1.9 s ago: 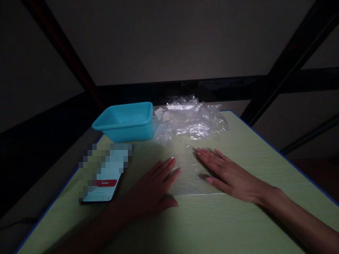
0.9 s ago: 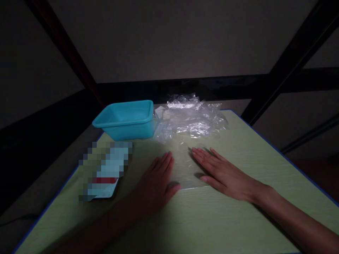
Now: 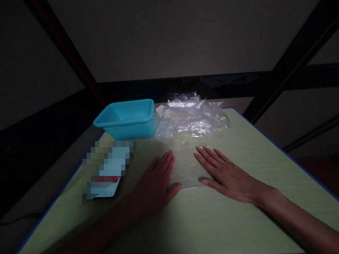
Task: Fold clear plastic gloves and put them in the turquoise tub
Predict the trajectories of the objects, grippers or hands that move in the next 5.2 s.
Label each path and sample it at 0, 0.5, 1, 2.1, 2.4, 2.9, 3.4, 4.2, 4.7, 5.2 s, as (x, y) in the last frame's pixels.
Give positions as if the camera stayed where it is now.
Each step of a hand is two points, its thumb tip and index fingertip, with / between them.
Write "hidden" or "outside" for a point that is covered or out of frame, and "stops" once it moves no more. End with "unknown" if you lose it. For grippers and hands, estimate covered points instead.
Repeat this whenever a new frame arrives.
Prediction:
clear plastic glove: (191, 162) (191, 162) (191, 162) (193, 171) (193, 170) (192, 164) stops
left hand: (178, 185)/(175, 159) (178, 185)/(173, 158) (191, 217)/(200, 185) (198, 246)/(206, 196) (193, 239)/(202, 204) (183, 197)/(191, 192) (176, 193)/(177, 191) (178, 191)/(178, 190) (178, 191)/(176, 191) (175, 187)/(174, 191)
right hand: (200, 183)/(193, 154) (202, 182)/(195, 153) (203, 182)/(188, 154) (195, 169)/(184, 149) (211, 175)/(205, 174) (213, 175)/(209, 184) unknown

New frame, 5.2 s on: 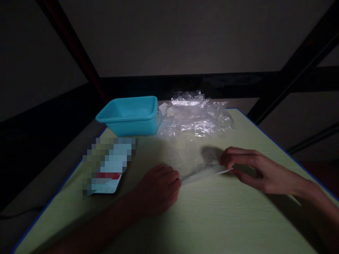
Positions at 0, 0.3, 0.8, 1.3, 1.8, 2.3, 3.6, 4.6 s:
clear plastic glove: (196, 162) (196, 161) (213, 184) (196, 191) (195, 190) (195, 191) (195, 187) (195, 185)
left hand: (177, 186)/(175, 190) (174, 178)/(177, 182) (177, 181)/(176, 185) (173, 165)/(169, 167) stops
right hand: (232, 171)/(230, 177) (234, 164)/(229, 168) (253, 161)/(251, 170) (215, 161)/(221, 162) (211, 164)/(218, 164) (215, 164)/(211, 158) (210, 159)/(211, 157) (206, 157)/(209, 157)

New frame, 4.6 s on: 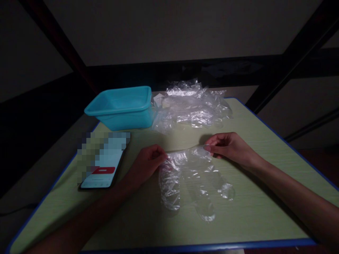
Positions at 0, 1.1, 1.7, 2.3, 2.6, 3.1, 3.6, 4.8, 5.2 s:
clear plastic glove: (192, 176) (192, 172) (192, 171) (192, 172) (192, 173) (191, 173) (191, 172) (196, 171) (197, 171)
left hand: (168, 157)/(165, 159) (165, 153)/(163, 157) (165, 152)/(163, 156) (163, 153)/(162, 153) (165, 155)/(169, 151) (166, 157)/(172, 153) (160, 156)/(166, 151) (161, 157)/(168, 150) (163, 160)/(170, 152)
right hand: (202, 149)/(206, 148) (207, 142)/(212, 148) (206, 141)/(212, 147) (206, 143)/(205, 145) (208, 145)/(199, 145) (207, 151)/(195, 148) (208, 150)/(195, 147) (209, 144)/(202, 142) (209, 145)/(199, 139)

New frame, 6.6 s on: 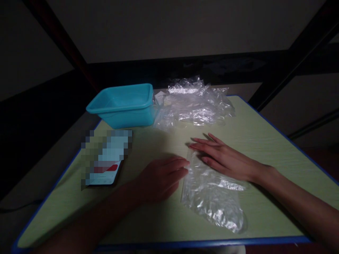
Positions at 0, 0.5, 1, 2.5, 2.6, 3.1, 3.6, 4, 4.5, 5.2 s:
clear plastic glove: (212, 186) (211, 190) (208, 186) (199, 171) stops
left hand: (178, 176)/(189, 175) (180, 174)/(189, 170) (179, 167)/(187, 156) (166, 163)/(180, 159) stops
right hand: (202, 159)/(187, 147) (198, 163)/(182, 150) (207, 149)/(193, 138) (222, 146)/(204, 142) (222, 146)/(205, 142) (206, 168)/(187, 163) (213, 158)/(203, 156) (227, 154)/(214, 152) (222, 164)/(213, 168) (210, 198)/(215, 204)

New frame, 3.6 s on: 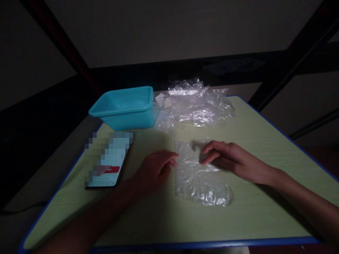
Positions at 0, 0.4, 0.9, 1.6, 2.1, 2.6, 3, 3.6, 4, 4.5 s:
left hand: (167, 163)/(180, 159) (167, 163)/(180, 159) (167, 163)/(181, 159) (168, 164)/(182, 158) (167, 173)/(184, 167) (181, 182)/(182, 183) (182, 182)/(183, 184) (180, 181)/(183, 183) (182, 182)/(185, 184) (179, 175)/(182, 174)
right hand: (214, 159)/(204, 158) (228, 155)/(214, 153) (223, 165)/(214, 169) (211, 200)/(216, 205) (218, 193)/(218, 203) (219, 193)/(215, 196) (208, 203)/(217, 200) (208, 201)/(215, 197) (212, 184)/(200, 177) (212, 183)/(202, 179)

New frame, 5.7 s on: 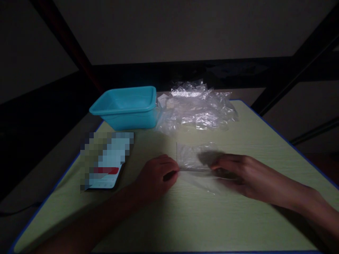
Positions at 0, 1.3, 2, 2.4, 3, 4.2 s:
clear plastic glove: (201, 169) (203, 166) (200, 154) (200, 155) stops
left hand: (176, 170)/(179, 176) (175, 167)/(178, 169) (178, 159)/(176, 145) stops
right hand: (220, 176)/(210, 174) (217, 162)/(219, 170) (213, 160)/(215, 154) (220, 160)/(215, 147) (225, 159)/(221, 143) (226, 164)/(218, 152)

